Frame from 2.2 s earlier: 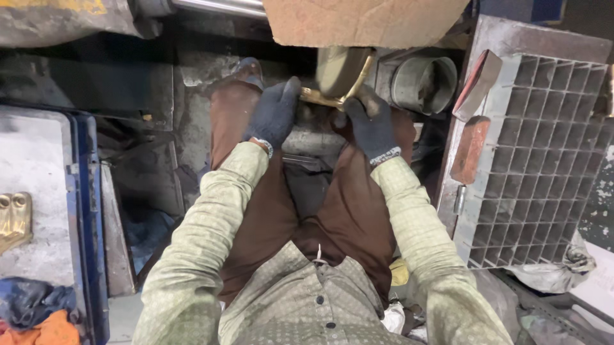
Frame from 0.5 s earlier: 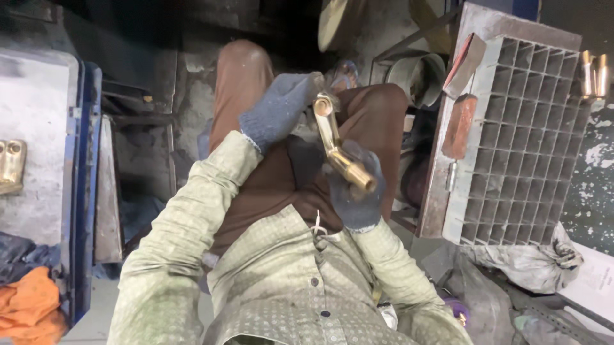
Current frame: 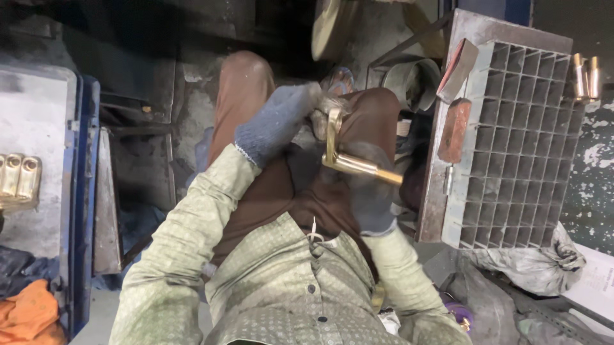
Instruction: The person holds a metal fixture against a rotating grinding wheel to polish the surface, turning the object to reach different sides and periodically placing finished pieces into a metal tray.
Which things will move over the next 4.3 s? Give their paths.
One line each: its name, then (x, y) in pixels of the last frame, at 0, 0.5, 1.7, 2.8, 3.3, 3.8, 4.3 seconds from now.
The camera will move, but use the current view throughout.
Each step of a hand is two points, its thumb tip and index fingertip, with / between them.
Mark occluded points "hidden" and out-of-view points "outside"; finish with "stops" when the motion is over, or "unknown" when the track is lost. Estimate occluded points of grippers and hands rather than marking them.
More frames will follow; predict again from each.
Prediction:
brass L-shaped fixture: (343, 160) (334, 114) (337, 92) (332, 177) (329, 163) (337, 131) (344, 117)
left hand: (323, 103)/(329, 102) (340, 85)/(336, 75) (313, 74)/(313, 77) (322, 127)/(332, 110) (358, 178)/(350, 145) (329, 102)/(320, 69) (318, 60)/(330, 61)
right hand: (350, 170)/(354, 150) (358, 104)/(339, 106) (360, 75)/(340, 79) (365, 167)/(345, 169) (305, 187)/(312, 166) (291, 153)/(289, 142) (314, 107)/(315, 112)

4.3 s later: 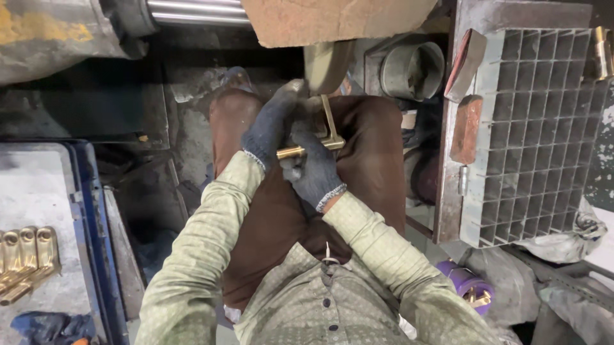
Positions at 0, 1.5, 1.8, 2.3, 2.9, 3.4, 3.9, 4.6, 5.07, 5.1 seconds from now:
brass L-shaped fixture: (329, 140) (325, 108) (333, 192) (342, 250) (321, 127) (320, 119) (317, 145) (317, 127) (308, 113) (308, 113)
left hand: (292, 90)/(307, 85) (274, 78)/(295, 89) (262, 142)/(295, 135) (267, 219)/(309, 183) (270, 86)/(301, 86) (275, 83)/(301, 79) (270, 97)/(300, 108) (266, 102)/(292, 103) (265, 81)/(288, 89) (266, 78)/(289, 88)
right hand: (297, 135)/(300, 140) (288, 103)/(283, 93) (297, 203)/(290, 196) (297, 255)/(292, 242) (299, 146)/(303, 148) (299, 138)/(300, 138) (297, 168)/(304, 170) (299, 148)/(309, 155) (292, 137)/(297, 141) (291, 138)/(296, 141)

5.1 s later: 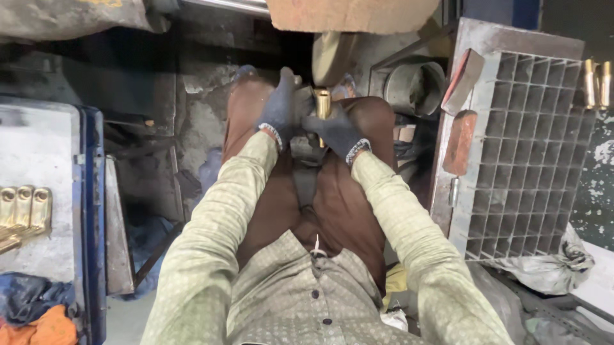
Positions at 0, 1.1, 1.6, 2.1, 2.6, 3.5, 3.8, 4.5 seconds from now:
brass L-shaped fixture: (322, 103) (346, 100) (339, 103) (338, 158) (345, 149) (333, 88) (340, 121) (250, 141)
short steel rod: (455, 191) (455, 191) (455, 191) (455, 191) (455, 191) (455, 191) (455, 191) (455, 167)
left hand: (288, 67)/(307, 80) (327, 101)/(330, 111) (321, 101)/(326, 106) (291, 123)/(317, 130) (268, 130)/(305, 126) (272, 81)/(293, 80) (266, 109)/(284, 104) (262, 135)/(272, 142)
right hand: (304, 124)/(308, 128) (344, 114)/(353, 104) (339, 128)/(342, 116) (335, 196)/(332, 190) (341, 180)/(338, 158) (325, 100)/(323, 104) (327, 136)/(323, 129) (435, 172)/(454, 167)

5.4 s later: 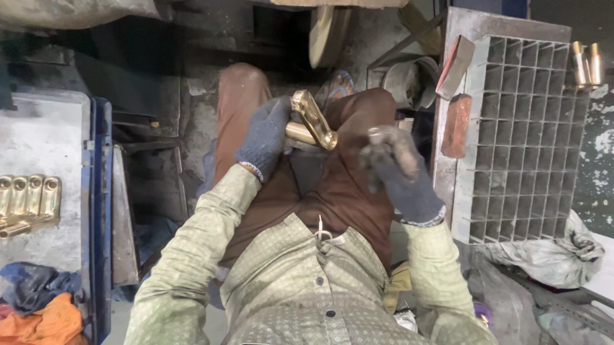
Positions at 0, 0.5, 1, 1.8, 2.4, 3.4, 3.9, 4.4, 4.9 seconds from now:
brass L-shaped fixture: (312, 129) (325, 121) (330, 78) (325, 78) (348, 117) (323, 132) (329, 140) (327, 148) (342, 124)
short steel rod: (375, 137) (359, 134) (356, 88) (355, 79) (383, 125) (411, 144) (381, 144) (362, 158) (378, 130)
left hand: (286, 101)/(300, 108) (292, 86)/(296, 82) (301, 45)/(308, 41) (298, 51)/(304, 52) (313, 82)/(319, 72) (281, 109)/(285, 102) (289, 107)/(300, 107) (301, 120)/(306, 134) (307, 89)/(311, 84)
right hand: (378, 148)/(373, 137) (351, 139)/(357, 124) (347, 94)/(358, 79) (356, 67)/(355, 75) (372, 127)/(382, 116) (409, 149)/(445, 113) (382, 151)/(401, 135) (354, 166)/(366, 152) (376, 130)/(372, 123)

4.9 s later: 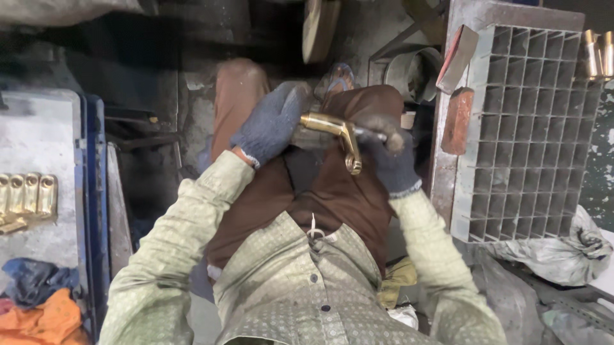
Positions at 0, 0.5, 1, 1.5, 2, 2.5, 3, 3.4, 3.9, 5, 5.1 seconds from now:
brass L-shaped fixture: (334, 128) (339, 81) (335, 75) (334, 78) (332, 81) (331, 80) (325, 79) (321, 77) (324, 79) (317, 81) (314, 95)
short steel rod: (369, 134) (373, 81) (355, 78) (357, 79) (356, 81) (354, 80) (349, 79) (344, 78) (342, 77) (341, 83) (339, 97)
left hand: (297, 94)/(302, 88) (303, 56)/(309, 54) (298, 50)/(305, 47) (301, 51)/(304, 49) (302, 53)/(303, 50) (300, 52)/(306, 60) (292, 51)/(298, 53) (289, 49)/(292, 48) (292, 53)/(299, 57) (283, 51)/(290, 55) (278, 63)/(287, 60)
right hand: (368, 134)/(364, 127) (368, 80)/(363, 79) (362, 72)/(366, 77) (363, 65)/(360, 78) (363, 70)/(360, 82) (359, 73)/(357, 80) (353, 73)/(351, 78) (351, 70)/(353, 73) (352, 69)/(354, 75) (348, 66)/(344, 78) (352, 93)/(346, 96)

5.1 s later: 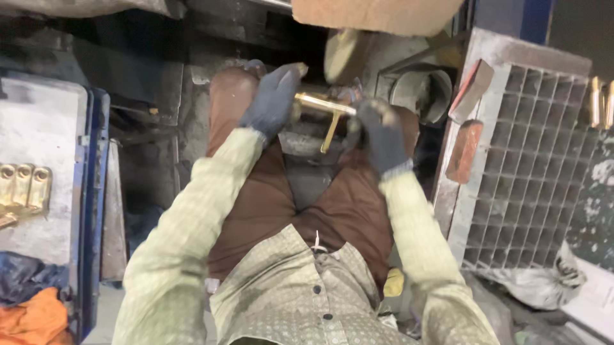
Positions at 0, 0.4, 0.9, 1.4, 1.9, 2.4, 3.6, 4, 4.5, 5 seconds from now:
brass L-shaped fixture: (325, 106) (335, 110) (335, 90) (331, 87) (336, 144) (356, 198) (545, 118) (554, 124) stops
short steel rod: (350, 111) (370, 119) (351, 98) (348, 96) (366, 164) (369, 204) (528, 125) (532, 143) (443, 219) hidden
left hand: (293, 72)/(302, 69) (302, 79)/(312, 74) (302, 59)/(312, 61) (298, 61)/(308, 65) (306, 83)/(315, 79) (333, 141)/(346, 123) (319, 179)/(310, 161) (316, 181)/(307, 161) (328, 193)/(321, 169) (329, 200)/(322, 177)
right hand: (363, 109)/(357, 111) (364, 124)/(367, 113) (361, 98)/(362, 99) (360, 84)/(357, 91) (367, 168)/(369, 160) (374, 210)/(371, 199) (528, 131)/(533, 130) (538, 148)/(535, 150) (437, 221)/(442, 221) (429, 192)/(453, 186)

